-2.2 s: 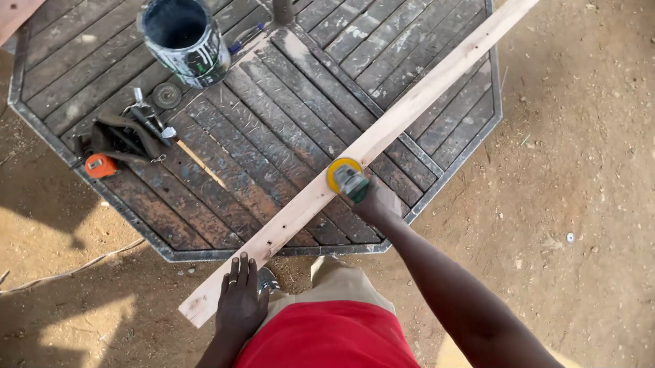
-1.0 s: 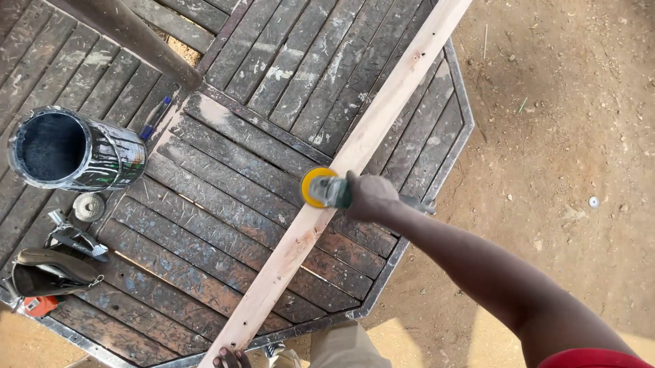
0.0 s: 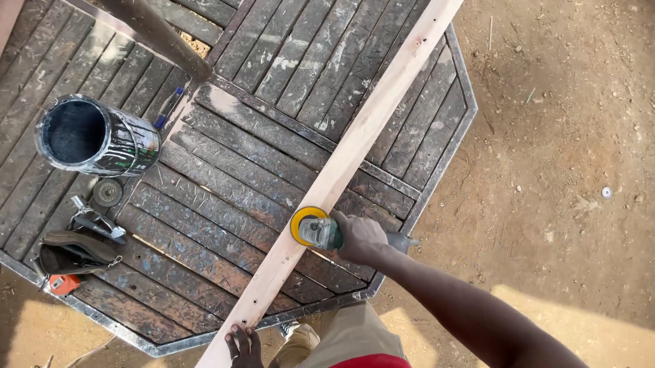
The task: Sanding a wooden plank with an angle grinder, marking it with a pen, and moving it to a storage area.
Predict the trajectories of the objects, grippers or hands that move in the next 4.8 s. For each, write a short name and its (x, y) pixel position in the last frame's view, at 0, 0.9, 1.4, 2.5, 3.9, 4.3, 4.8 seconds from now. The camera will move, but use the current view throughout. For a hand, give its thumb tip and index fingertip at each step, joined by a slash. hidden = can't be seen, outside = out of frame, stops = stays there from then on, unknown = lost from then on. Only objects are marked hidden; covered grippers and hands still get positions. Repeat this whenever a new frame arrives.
long pale wooden plank: (346, 160) (333, 155) stops
green angle grinder: (336, 234) (407, 290) outside (519, 365) (459, 189) (467, 129) (496, 130)
left hand: (279, 358)/(251, 329) outside/(267, 345) outside outside (484, 259)/(461, 243) (515, 179)/(483, 175) (547, 182)/(505, 184)
right hand: (343, 247)/(332, 214) (391, 302)/(396, 291) outside/(394, 352) (489, 359)/(481, 332) (441, 209)/(435, 197) (456, 145)/(441, 142) (495, 152)/(474, 148)

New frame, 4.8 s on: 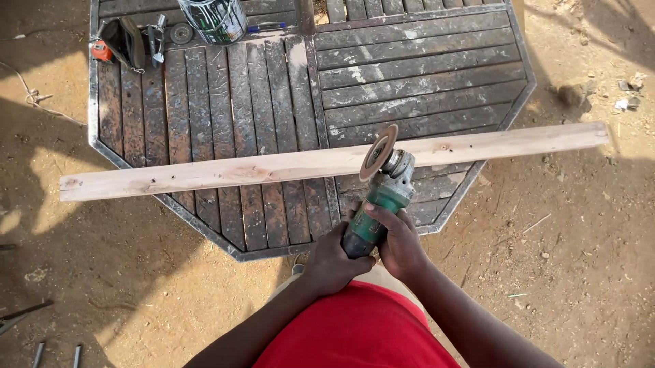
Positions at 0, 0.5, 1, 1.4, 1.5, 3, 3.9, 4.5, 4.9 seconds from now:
green angle grinder: (381, 199) (349, 261) (336, 272) (346, 261) (353, 250) (337, 257) (346, 258) (349, 242) (355, 222)
left hand: (373, 260)/(356, 242) (335, 325)/(324, 294) (327, 331)/(315, 295) (320, 308)/(315, 286) (282, 274)/(293, 263) (316, 199)/(323, 200) (322, 197)/(329, 199) (323, 182)/(328, 186) (333, 163)/(336, 167)
right hand: (363, 206)/(360, 199) (329, 273)/(328, 255) (314, 289)/(314, 264) (330, 260)/(334, 242) (338, 257)/(340, 241) (313, 262)/(327, 241) (320, 263)/(337, 237) (323, 252)/(337, 227) (331, 231)/(343, 208)

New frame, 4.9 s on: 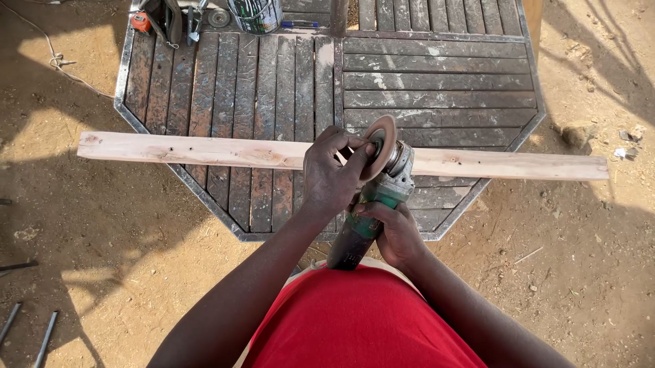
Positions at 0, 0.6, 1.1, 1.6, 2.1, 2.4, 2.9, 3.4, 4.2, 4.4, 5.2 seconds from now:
green angle grinder: (375, 201) (389, 183) (397, 178) (381, 180) (326, 173) (239, 168) (127, 163) (93, 104) (151, 70) (143, 70) (143, 70)
blue and black marker pen: (300, 24) (300, 24) (300, 24) (300, 24) (300, 24) (300, 24) (300, 24) (282, 59) (239, 132) (188, 148) outside
left hand: (364, 141)/(366, 145) (378, 124)/(379, 125) (386, 126)/(389, 123) (389, 207)/(358, 194) (338, 218)/(317, 204) (247, 198)/(224, 191) (125, 183)/(107, 168) (73, 115)/(68, 94) (141, 80)/(125, 61) (128, 100)/(134, 83) outside
right hand: (350, 208)/(363, 190) (364, 189)/(374, 173) (380, 188)/(386, 177) (366, 176)/(366, 175) (314, 190)/(315, 186) (295, 146)/(301, 139) (291, 29)/(292, 11) (265, 56)/(278, 59) (225, 126)/(228, 132) (172, 146)/(175, 149) outside

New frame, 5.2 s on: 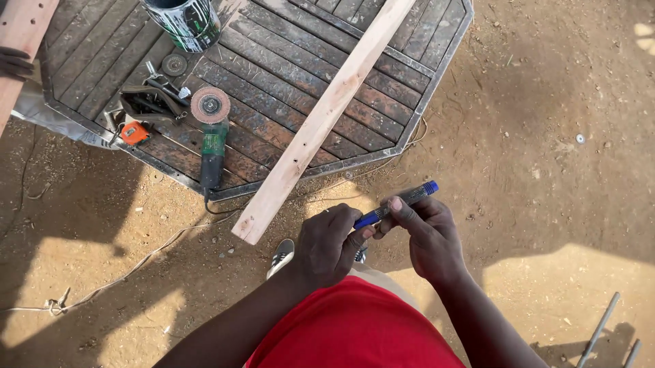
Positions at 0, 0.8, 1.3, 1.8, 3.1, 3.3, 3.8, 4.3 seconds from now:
long pale wooden plank: (343, 87) (343, 87) (353, 80) (347, 111) (379, 150) (379, 142) (366, 119) (346, 119)
blue and black marker pen: (397, 204) (352, 258) (349, 318) (353, 337) outside outside outside (317, 255)
left hand: (370, 227)/(363, 223) (227, 176)/(223, 192) (279, 225)/(252, 201) (282, 261)/(281, 256) (332, 340)/(326, 332) (325, 329)/(318, 328) (277, 291)/(300, 292) (209, 281)/(270, 297)
right hand: (393, 202)/(384, 204) (338, 257)/(330, 253) (334, 312)/(332, 310) (337, 334)/(338, 327) outside outside outside (319, 243)/(305, 243)

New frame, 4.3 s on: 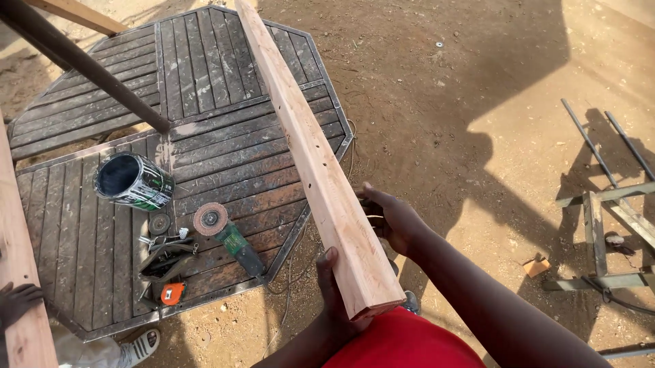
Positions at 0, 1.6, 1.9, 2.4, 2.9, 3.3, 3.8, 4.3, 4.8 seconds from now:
long pale wooden plank: (303, 138) (216, 216) (228, 184) (261, 115) (285, 97) (271, 95) (262, 78) (265, 74) (265, 72)
blue and black marker pen: (370, 208) (296, 272) (346, 262) (503, 232) (489, 269) (440, 257) (439, 210) (438, 190) (433, 180)
left hand: (329, 253)/(371, 239) (332, 355)/(356, 358) (284, 308)/(328, 279) (286, 186)/(303, 149) (317, 154)/(397, 146) (278, 142)/(380, 147) (279, 127)/(377, 120) (275, 123)/(371, 120) (274, 121)/(370, 102)
right hand: (364, 187)/(357, 199) (265, 292)/(276, 281) (282, 201)/(287, 211) (483, 229)/(467, 196) (439, 239)/(459, 220) (388, 228)/(415, 207) (385, 187)/(406, 164) (379, 170)/(397, 146) (375, 162)/(389, 141)

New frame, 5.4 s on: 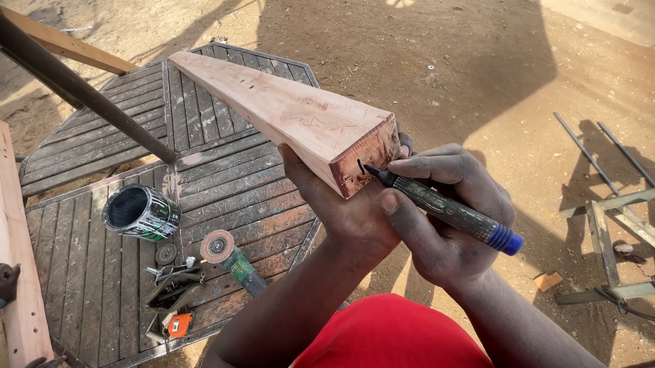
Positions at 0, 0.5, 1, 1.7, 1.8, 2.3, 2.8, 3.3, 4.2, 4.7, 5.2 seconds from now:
long pale wooden plank: (276, 106) (275, 106) (277, 110) (275, 114) (275, 114) (272, 116) (273, 117) (273, 117) (276, 115) (276, 116) (271, 120)
blue and black marker pen: (443, 208) (453, 206) (447, 221) (439, 219) (440, 221) (435, 222) (439, 220) (448, 217) (443, 223) (436, 226) (436, 227)
left hand: (287, 148)/(381, 132) (284, 149)/(382, 134) (288, 149)/(386, 150) (287, 157)/(384, 144) (288, 158)/(384, 151) (285, 159)/(379, 147) (284, 163)/(375, 146) (282, 157)/(374, 145) (286, 158)/(383, 151) (286, 159)/(385, 150) (284, 161)/(379, 156)
right hand: (388, 191)/(402, 172) (391, 188)/(404, 172) (391, 204)/(406, 182) (381, 203)/(395, 186) (384, 205)/(396, 189) (381, 208)/(392, 191) (385, 202)/(395, 186) (397, 198)/(405, 183) (387, 206)/(400, 191) (382, 210)/(397, 195) (383, 211)/(394, 197)

